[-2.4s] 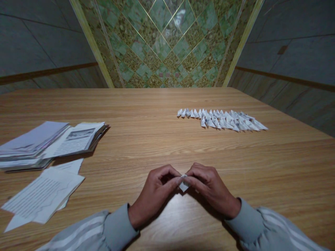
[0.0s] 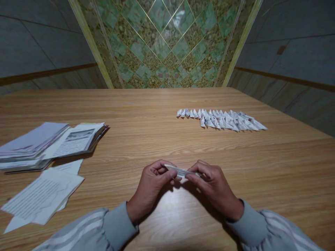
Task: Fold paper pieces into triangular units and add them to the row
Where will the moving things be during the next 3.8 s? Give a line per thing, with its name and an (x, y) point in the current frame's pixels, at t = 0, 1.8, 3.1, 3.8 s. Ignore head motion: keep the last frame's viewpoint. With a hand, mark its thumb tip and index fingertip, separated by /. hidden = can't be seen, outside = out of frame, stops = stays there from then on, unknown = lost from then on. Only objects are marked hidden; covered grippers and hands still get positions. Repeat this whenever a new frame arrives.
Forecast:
folded white paper boat: (182, 173) hidden (199, 123) (199, 123)
left hand: (179, 172)/(174, 172) (172, 166)/(176, 163) stops

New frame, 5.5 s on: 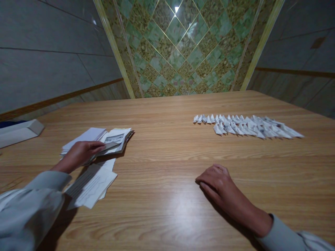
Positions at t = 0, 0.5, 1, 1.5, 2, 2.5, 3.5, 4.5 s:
printed paper sheet with gray picture: (109, 143) (107, 145) (187, 170) (206, 182) (202, 177) (202, 178) stops
left hand: (108, 139)/(104, 147) (108, 140)/(99, 148) (184, 188)/(177, 188) (198, 207)/(200, 189) (190, 200)/(202, 187) (189, 206)/(204, 193) (194, 208)/(203, 193) (193, 196)/(194, 196)
right hand: (201, 183)/(197, 187) (200, 184)/(196, 187) (199, 193)/(194, 165) (216, 192)/(213, 195) (209, 182)/(216, 186) (211, 183)/(217, 186) (209, 179)/(210, 172) (207, 195)/(203, 187)

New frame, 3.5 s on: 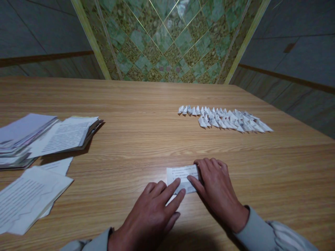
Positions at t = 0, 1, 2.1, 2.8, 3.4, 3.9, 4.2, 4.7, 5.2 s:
printed paper sheet with gray picture: (184, 179) (181, 179) (182, 188) (182, 181) stops
left hand: (173, 208)/(184, 191) (173, 197)/(173, 196) (176, 196)/(181, 193) (174, 184)/(180, 170) (174, 183)/(180, 171) (173, 184)/(180, 172) (173, 184)/(180, 176) (173, 184)/(178, 183) (174, 185)/(177, 184)
right hand: (190, 175)/(192, 169) (187, 194)/(185, 186) (199, 197)/(191, 198) (187, 181)/(193, 186) (186, 180)/(192, 183) (187, 178)/(191, 181) (186, 178)/(190, 180) (185, 184)/(191, 186) (186, 182)/(191, 190)

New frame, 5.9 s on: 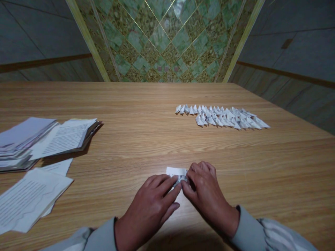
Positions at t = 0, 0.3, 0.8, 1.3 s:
left hand: (178, 202)/(183, 186) (176, 204)/(183, 186) (172, 200)/(180, 186) (171, 196)/(178, 187)
right hand: (183, 181)/(186, 186) (187, 180)/(190, 178) (188, 175)/(189, 182) (181, 182)/(186, 190)

